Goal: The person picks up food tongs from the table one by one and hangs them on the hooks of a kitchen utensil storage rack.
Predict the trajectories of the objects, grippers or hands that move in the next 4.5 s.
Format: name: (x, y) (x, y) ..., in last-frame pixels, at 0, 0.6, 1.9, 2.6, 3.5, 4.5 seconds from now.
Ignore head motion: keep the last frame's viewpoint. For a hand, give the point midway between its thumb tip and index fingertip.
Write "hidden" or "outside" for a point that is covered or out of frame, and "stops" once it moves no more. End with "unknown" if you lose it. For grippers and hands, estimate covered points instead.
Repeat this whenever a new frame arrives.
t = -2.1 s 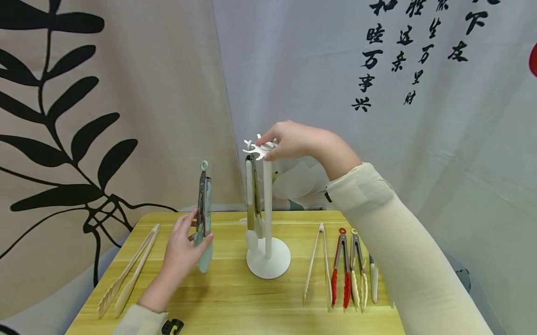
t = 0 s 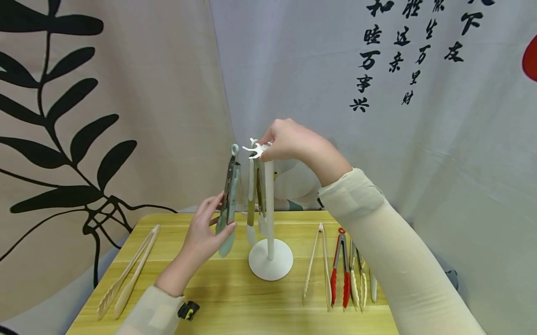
mint green silicone and steel tongs: (230, 200) (236, 197) (242, 200) (249, 201) (253, 199) (255, 197)
left hand: (226, 208) (231, 204) (237, 207) (244, 208) (248, 209) (233, 214)

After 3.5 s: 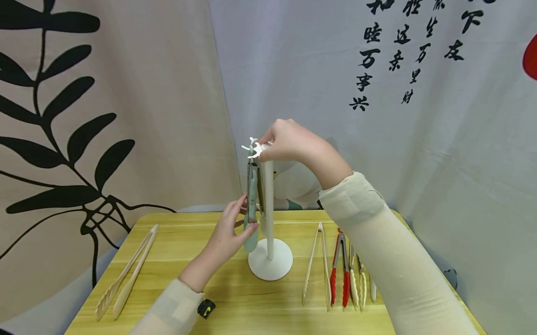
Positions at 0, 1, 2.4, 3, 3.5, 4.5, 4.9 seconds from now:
left hand: (247, 208) (232, 214) (172, 245) (150, 258) (137, 265) (124, 280) (126, 276)

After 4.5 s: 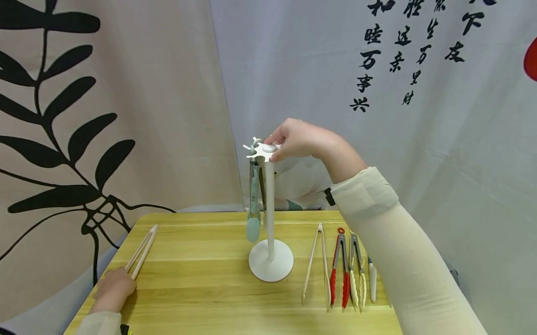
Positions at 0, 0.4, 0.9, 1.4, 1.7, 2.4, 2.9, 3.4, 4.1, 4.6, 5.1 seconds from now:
beige plastic tongs with slotted tips: (130, 268) (132, 268) (145, 256) (162, 245) (172, 237) (187, 217) (197, 205) (198, 199) (201, 192) (210, 187) (215, 186)
left hand: (124, 280) (126, 276) (136, 264) (151, 254) (160, 249) (176, 235) (186, 226) (188, 222) (193, 218) (202, 214) (207, 214)

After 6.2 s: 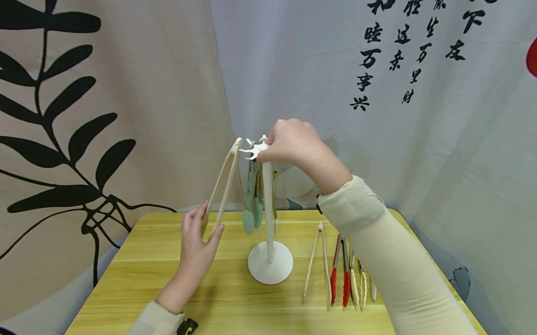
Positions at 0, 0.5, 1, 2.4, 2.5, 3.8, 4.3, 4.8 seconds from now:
beige plastic tongs with slotted tips: (222, 188) (223, 189) (229, 191) (246, 191) (246, 191) (250, 194) stops
left hand: (211, 214) (212, 214) (216, 217) (244, 224) (244, 224) (219, 172) (238, 141) (259, 146)
right hand: (270, 152) (269, 152) (267, 153) (261, 157) (259, 156) (295, 161) (296, 206) (302, 238)

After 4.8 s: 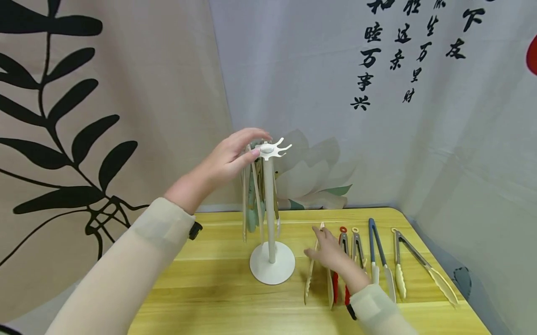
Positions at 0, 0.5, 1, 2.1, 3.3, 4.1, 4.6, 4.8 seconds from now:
cream plastic tongs with serrated tips: (320, 266) (320, 266) (319, 266) (319, 265) (319, 264) (319, 263) (316, 257) (315, 254)
left hand: (260, 146) (260, 152) (264, 154) (267, 154) (247, 147) (252, 152) stops
right hand: (304, 238) (307, 248) (312, 252) (309, 255) (309, 253) (309, 251) (306, 243) (305, 241)

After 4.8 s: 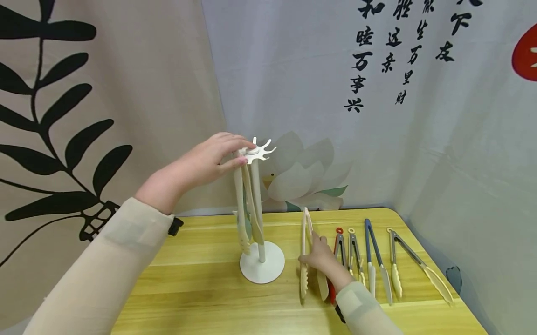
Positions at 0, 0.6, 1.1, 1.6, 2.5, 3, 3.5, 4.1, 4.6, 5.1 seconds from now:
cream plastic tongs with serrated tips: (311, 255) (309, 245) (307, 236) (304, 231) (302, 222) (300, 218) (301, 213) (301, 207) (299, 204) (298, 201)
right hand: (301, 243) (299, 235) (297, 228) (295, 225) (293, 220) (292, 218) (293, 215) (293, 211) stops

